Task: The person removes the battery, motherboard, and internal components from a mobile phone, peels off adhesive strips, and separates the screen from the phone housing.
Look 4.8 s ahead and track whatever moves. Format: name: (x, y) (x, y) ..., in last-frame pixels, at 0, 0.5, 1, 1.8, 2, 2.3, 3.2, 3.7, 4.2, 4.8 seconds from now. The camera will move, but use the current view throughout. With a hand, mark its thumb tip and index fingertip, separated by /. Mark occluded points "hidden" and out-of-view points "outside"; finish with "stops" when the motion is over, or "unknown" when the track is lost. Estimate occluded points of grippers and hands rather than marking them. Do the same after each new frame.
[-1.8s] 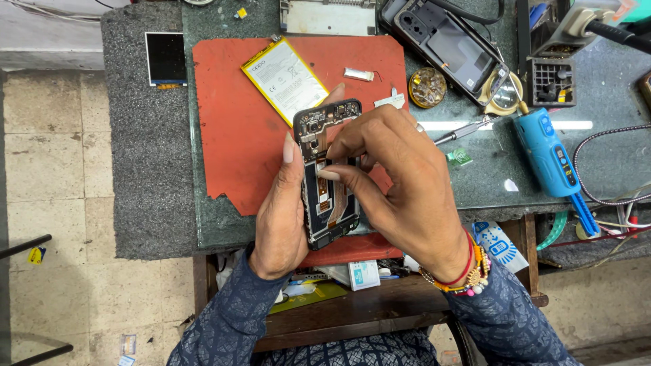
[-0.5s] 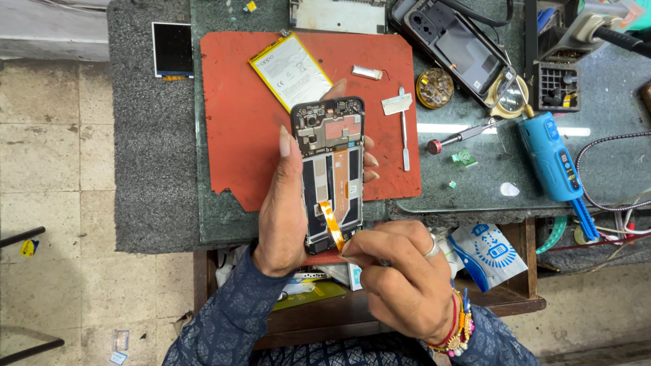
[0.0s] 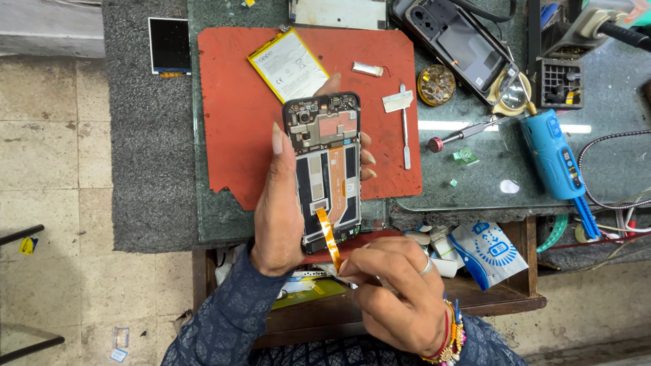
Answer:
phone housing frame: (325, 171) (321, 167) (318, 161) (327, 162) (327, 161) (336, 86) (387, 110) (344, 138) (344, 141) (351, 152)
phone screen panel with flex cable: hidden hidden hidden hidden hidden (316, 118) (355, 137) (340, 174) (351, 169) (355, 174)
flat metal razor blade: (398, 101) (398, 101) (398, 101) (398, 101) (398, 101) (398, 101) (422, 136) (391, 147) (381, 154) (387, 158)
left hand: (266, 129)/(334, 86) (265, 130)/(328, 94) (261, 135)/(320, 94) (284, 136)/(309, 74) (308, 149)/(296, 66) (366, 154)/(262, 54) (370, 167)/(357, 65) (314, 123)/(295, 117) (332, 153)/(310, 135) (342, 170)/(326, 148)
right hand: (358, 288)/(364, 289) (347, 277)/(360, 278) (317, 257)/(339, 209) (332, 250)/(337, 203) (345, 249)/(346, 202) (431, 141)/(431, 128) (424, 148)/(422, 133) (401, 163)/(406, 142) (389, 167)/(421, 146) (392, 168)/(422, 151)

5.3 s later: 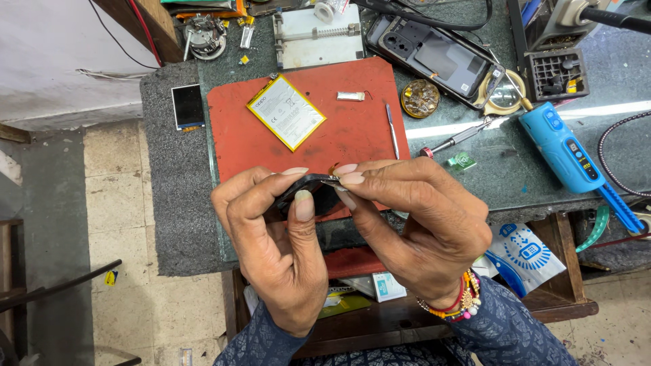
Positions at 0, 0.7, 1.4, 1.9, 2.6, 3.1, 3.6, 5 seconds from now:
phone housing frame: (313, 179) (317, 177) (327, 186) (323, 190) (329, 211) (337, 209) (393, 208) (421, 214)
phone screen panel with flex cable: (321, 198) (320, 198) (326, 198) (336, 201) (318, 221) (334, 220) (398, 219) (432, 243)
flat metal razor blade: (332, 183) (336, 181) (356, 192) (353, 198) hidden hidden hidden hidden
left hand: (308, 197)/(290, 181) (300, 211)/(296, 185) (324, 200)/(309, 162) (323, 220)/(314, 195) (304, 225)/(282, 210) (327, 226)/(307, 208) (395, 231)/(390, 205) (450, 228)/(418, 238)
right hand: (345, 191)/(358, 175) (345, 191)/(353, 180) (370, 199)/(372, 187) (372, 205)/(369, 196) (397, 204)/(380, 182) (373, 233)/(367, 216) (423, 236)/(407, 212) (434, 240)/(428, 219)

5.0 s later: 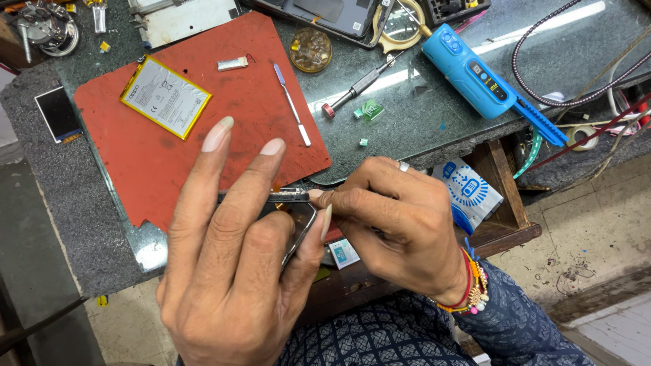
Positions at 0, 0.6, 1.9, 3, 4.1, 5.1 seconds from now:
phone housing frame: (285, 195) (258, 201) (157, 153) (194, 166) stops
phone screen panel with flex cable: (303, 226) (289, 213) (284, 85) (325, 129) (328, 133) (334, 132)
left hand: (324, 203)/(285, 224) (273, 229)/(250, 216) (155, 144)/(129, 105) (187, 162)/(187, 120) (194, 160)/(192, 130) (192, 159)/(190, 132)
right hand: (337, 212)/(316, 193) (350, 178)/(349, 179) (261, 156)/(255, 136) (266, 151)/(267, 114) (270, 162)/(274, 126) (271, 160)/(279, 128)

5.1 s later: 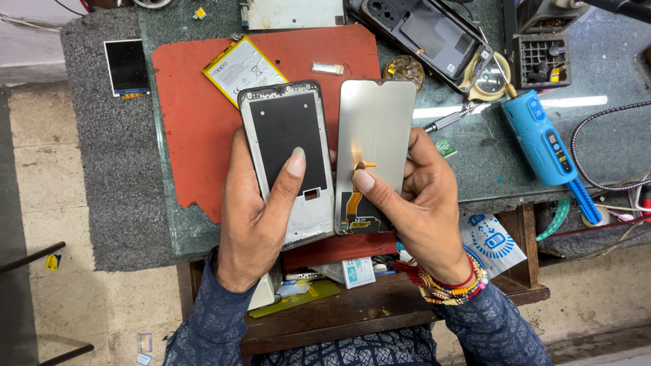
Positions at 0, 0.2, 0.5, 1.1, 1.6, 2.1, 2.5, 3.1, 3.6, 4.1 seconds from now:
phone housing frame: (288, 163) (284, 162) (277, 159) (256, 149) (246, 174) (275, 175) (293, 170) (294, 156) (282, 176) (290, 150)
phone screen panel with flex cable: (373, 155) (377, 153) (384, 150) (393, 142) (284, 63) (263, 57) stops
left hand: (297, 157)/(290, 127) (292, 156)/(285, 124) (286, 152)/(281, 125) (241, 150)/(254, 109) (199, 184)/(250, 135) (286, 204)/(234, 125) (309, 208)/(238, 144) (271, 198)/(233, 122) (280, 203)/(277, 140) (268, 197)/(255, 133)
right hand: (361, 176)/(372, 147) (364, 173)/(374, 144) (370, 170)/(379, 138) (397, 153)/(404, 90) (301, 68)/(275, 20) (506, 22)/outside (626, 137)/(621, 121) (638, 215)/(642, 203) (626, 252)/(618, 257) outside

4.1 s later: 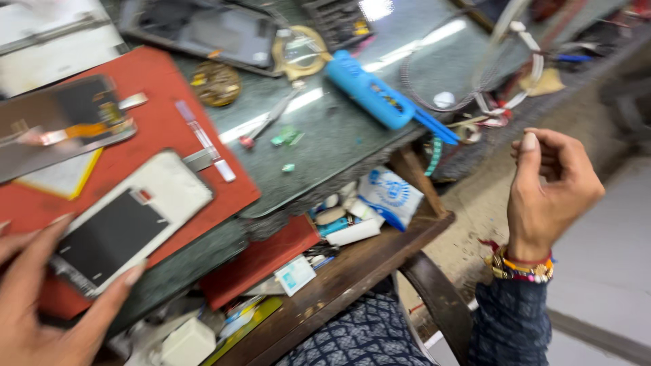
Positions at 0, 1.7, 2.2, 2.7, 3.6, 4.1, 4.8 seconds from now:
phone housing frame: (130, 222) (110, 263) (91, 259) (105, 253) (102, 242) (107, 236) (108, 243)
thin metal pin tool: hidden hidden hidden (83, 263) (71, 273) (64, 281) (83, 232)
left hand: (129, 281)/(72, 227) (127, 320)/(17, 278) (134, 323)/outside (138, 322)/(46, 281) (138, 315)/(37, 276) (139, 313)/(52, 276) (142, 307)/(59, 281)
right hand: (531, 140)/(528, 139) outside unknown

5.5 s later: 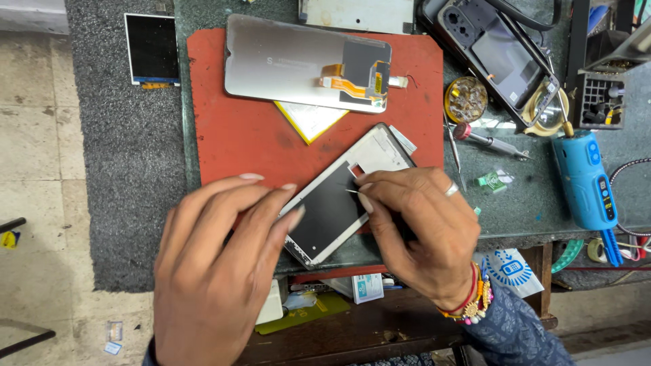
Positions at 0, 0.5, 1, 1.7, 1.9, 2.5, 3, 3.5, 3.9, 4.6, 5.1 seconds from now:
phone housing frame: (342, 195) (355, 195) (363, 193) (353, 194) (351, 192) (341, 188) stops
thin metal pin tool: (352, 191) (354, 206) (358, 203) (366, 186) (400, 159) (397, 120) (397, 120) (393, 121) (394, 119) (400, 123) (399, 116)
left hand: (298, 226)/(284, 189) (297, 213)/(306, 184) (309, 202)/(314, 174) (327, 203)/(301, 168) (359, 238)/(315, 167) (356, 233)/(319, 176) (357, 232)/(318, 175) (358, 235)/(317, 175) (358, 236)/(317, 176) (354, 230)/(316, 175) (352, 233)/(317, 174)
right hand: (370, 194)/(371, 187) (375, 211)/(374, 199) (376, 212)/(374, 201) (385, 195)/(388, 183) (406, 170)/(412, 155) (402, 136)/(410, 128) (399, 138)/(408, 126) (398, 137)/(403, 124) (399, 135)/(406, 125) (400, 140)/(410, 133) (406, 132)/(413, 123)

